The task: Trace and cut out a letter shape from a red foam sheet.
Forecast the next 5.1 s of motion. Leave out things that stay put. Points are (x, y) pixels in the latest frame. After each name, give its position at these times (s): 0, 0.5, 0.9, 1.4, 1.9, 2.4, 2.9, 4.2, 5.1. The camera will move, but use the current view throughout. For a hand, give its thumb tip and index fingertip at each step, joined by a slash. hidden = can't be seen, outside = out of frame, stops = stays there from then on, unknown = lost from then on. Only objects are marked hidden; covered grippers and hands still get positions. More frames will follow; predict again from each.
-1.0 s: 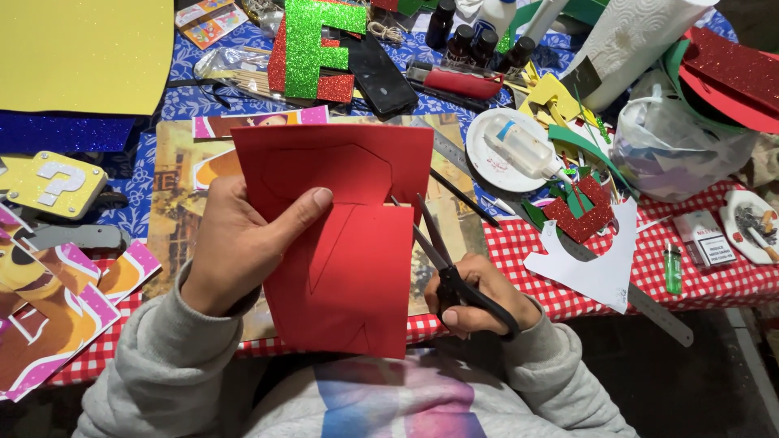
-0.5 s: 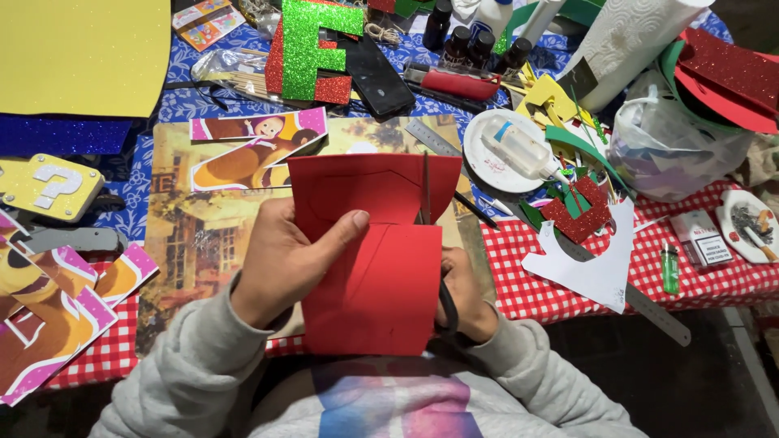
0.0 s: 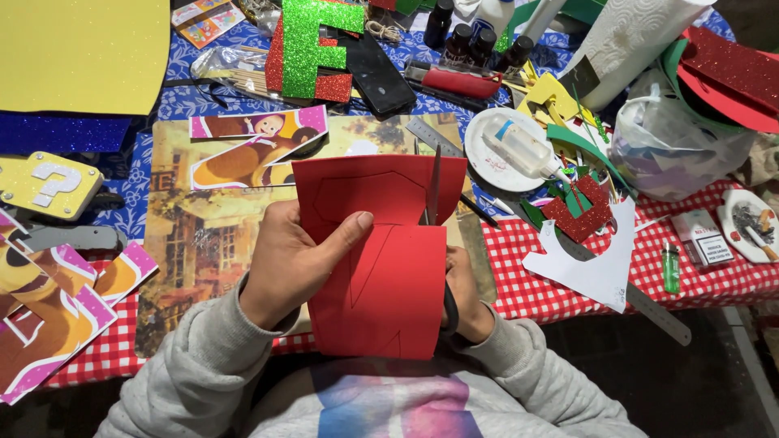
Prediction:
red foam sheet with traced outline: (376, 251) (376, 249) (375, 252) (375, 252) (376, 252) (376, 252) (376, 252) (339, 243) (339, 244)
left hand: (364, 220)/(371, 212) (310, 194)/(312, 243) (335, 211)/(348, 225) (368, 228)/(371, 214) (370, 229)/(372, 219) (370, 230)/(372, 219) (370, 231)/(373, 219) (350, 225)/(349, 213) (351, 228)/(348, 214)
right hand: (406, 269)/(392, 257) (409, 282)/(411, 276) (404, 283)/(397, 277) (401, 280)/(394, 269) (404, 277)/(395, 271) (406, 279)/(399, 268) (403, 283)/(394, 267) (418, 301)/(413, 287) (416, 293)/(415, 287)

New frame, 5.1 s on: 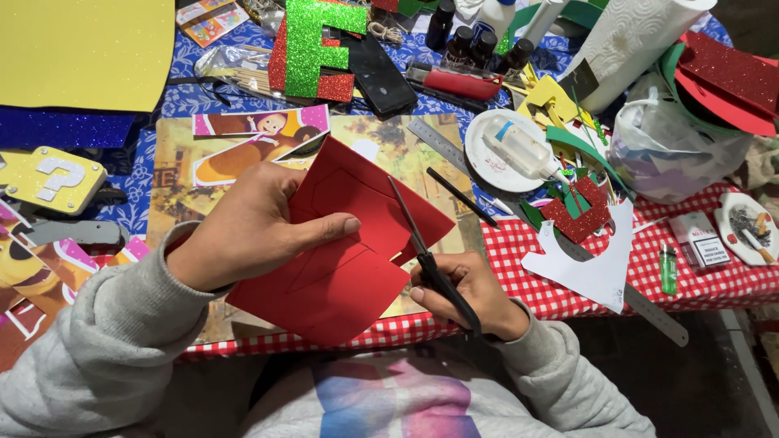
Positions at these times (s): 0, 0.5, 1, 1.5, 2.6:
red foam sheet with traced outline: (340, 243) (340, 243) (337, 223) (329, 237) (331, 234)
left hand: (352, 227)/(349, 214) (353, 228)/(354, 212) (330, 195)/(337, 193) (351, 213)/(345, 210) (352, 211)/(350, 210)
right hand: (416, 293)/(415, 288) (414, 291)/(414, 285) (428, 303)/(423, 294) (422, 300)/(419, 291) (419, 291)/(421, 291)

